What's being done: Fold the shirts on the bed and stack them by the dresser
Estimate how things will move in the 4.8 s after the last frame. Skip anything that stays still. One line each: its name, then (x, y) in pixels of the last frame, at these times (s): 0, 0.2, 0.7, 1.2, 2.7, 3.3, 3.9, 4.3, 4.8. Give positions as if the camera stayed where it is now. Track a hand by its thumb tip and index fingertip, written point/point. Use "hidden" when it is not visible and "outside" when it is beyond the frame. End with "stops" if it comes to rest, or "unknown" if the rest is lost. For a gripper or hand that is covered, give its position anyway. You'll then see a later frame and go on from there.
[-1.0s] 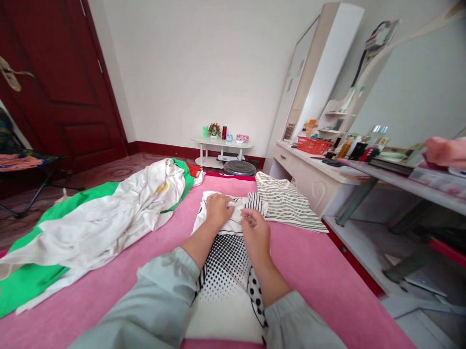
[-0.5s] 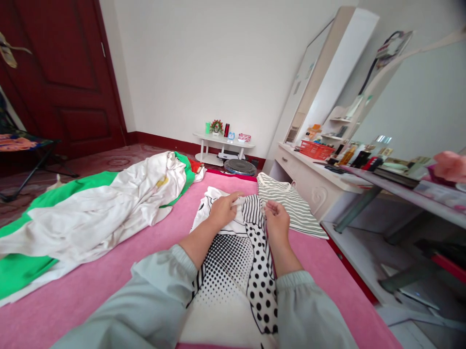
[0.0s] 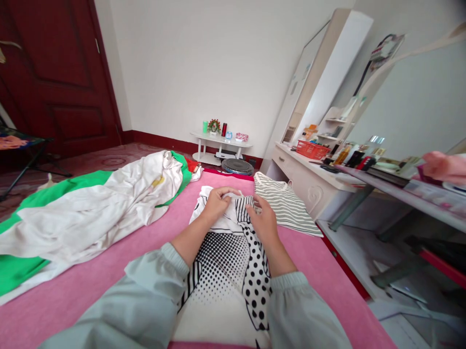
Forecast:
left hand: (227, 200)/(239, 194) (229, 197)/(240, 188) (228, 190)/(231, 184) (203, 184)/(203, 182) (209, 190)/(207, 184) (230, 213)/(242, 195) (227, 215)/(227, 208) (213, 200)/(213, 198) (212, 195)/(210, 188)
right hand: (249, 205)/(252, 196) (245, 202)/(245, 208) (268, 204)/(271, 197) (247, 214)/(240, 211) (223, 227)/(215, 226) (238, 209)/(241, 208) (243, 209)/(244, 210) (238, 210)/(241, 202) (229, 221)/(224, 212)

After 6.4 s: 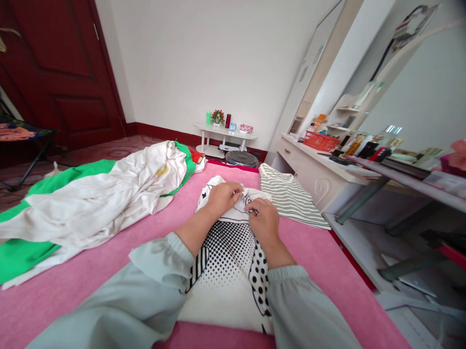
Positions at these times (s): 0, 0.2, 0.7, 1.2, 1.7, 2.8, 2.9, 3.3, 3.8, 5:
white shirt with black dots, stripes and line print: (229, 245) (229, 245) (229, 245) (231, 241) (230, 240) (225, 247) (223, 245) (226, 251) (206, 296) (212, 297)
left hand: (239, 193)/(242, 191) (236, 183)/(235, 183) (239, 198)/(242, 189) (240, 209)/(237, 196) (213, 247)/(214, 219) (194, 238)/(195, 229) (194, 238)/(195, 228) (192, 233)/(194, 224) (178, 219)/(184, 219) (237, 218)/(240, 216)
right hand: (256, 213)/(246, 211) (257, 213)/(248, 207) (252, 206)/(252, 195) (245, 208)/(250, 199) (252, 232)/(259, 217) (217, 304)/(226, 276) (209, 318)/(216, 277) (222, 312)/(207, 297) (172, 329)/(180, 292) (187, 302)/(181, 280)

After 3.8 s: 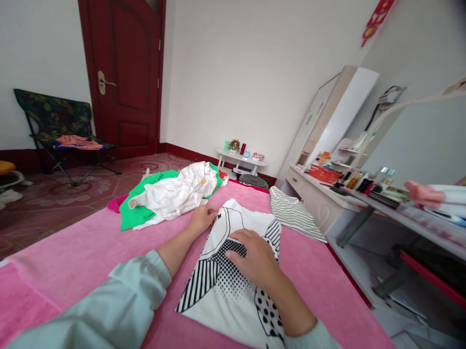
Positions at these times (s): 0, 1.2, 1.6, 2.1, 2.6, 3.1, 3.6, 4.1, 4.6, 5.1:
left hand: (216, 213)/(219, 214) (255, 218)/(257, 219) (256, 222)/(258, 221) (260, 219)/(261, 226) (265, 229)/(257, 234) (263, 232)/(269, 230) (261, 230)/(269, 229) (263, 230)/(265, 231) (250, 210)/(256, 210) (239, 214)/(246, 215)
right hand: (227, 256)/(227, 244) (230, 252)/(225, 241) (275, 231)/(272, 225) (257, 232)/(250, 230) (284, 225)/(282, 223) (281, 228)/(277, 225) (275, 221)/(275, 225) (275, 229)/(275, 230) (268, 225)/(265, 231) (258, 229)/(260, 221)

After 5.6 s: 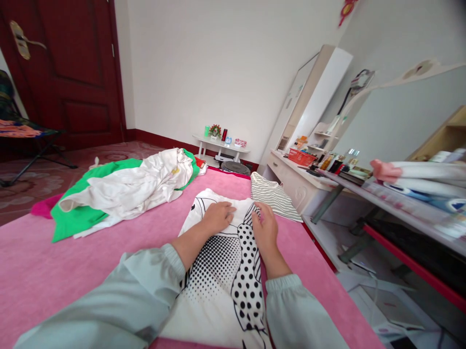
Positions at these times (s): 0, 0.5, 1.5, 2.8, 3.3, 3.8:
white shirt with black dots, stripes and line print: (220, 258) (220, 257) (217, 253) (213, 254) (209, 234) (224, 250)
left hand: (230, 214)/(235, 209) (217, 200)/(218, 191) (207, 190)/(201, 192) (195, 280)/(203, 263) (192, 235)/(195, 229) outside/(290, 332)
right hand: (254, 215)/(254, 205) (260, 214)/(263, 211) (259, 208)/(259, 208) unknown

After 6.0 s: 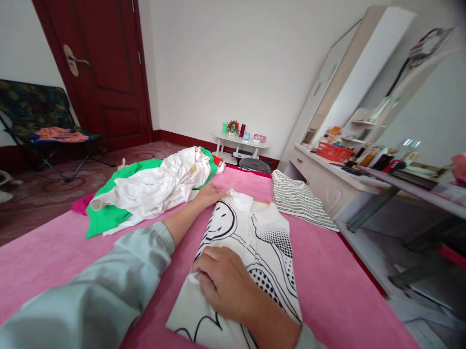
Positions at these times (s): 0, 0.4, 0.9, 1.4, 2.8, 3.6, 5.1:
white shirt with black dots, stripes and line print: (240, 257) (241, 255) (242, 258) (241, 259) (245, 264) (245, 264) (276, 290)
left hand: (226, 195)/(221, 191) (225, 197)/(235, 187) (237, 211)/(237, 210) (235, 206)/(234, 195) (246, 231)/(262, 231) (247, 222)/(257, 216) (288, 279)/(292, 288)
right hand: (200, 277)/(194, 276) (201, 276)/(195, 275) (202, 275)/(196, 274) (202, 275)/(196, 273) (287, 222)/(284, 224) (283, 232)/(282, 227) unknown

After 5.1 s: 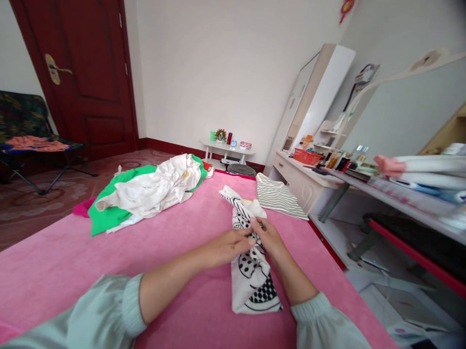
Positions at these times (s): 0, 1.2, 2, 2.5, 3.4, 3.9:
white shirt with black dots, stripes and line print: (250, 246) (274, 188) (269, 189) (268, 191) (272, 194) (276, 194)
left hand: (259, 241)/(265, 252) (227, 214)/(228, 209) stops

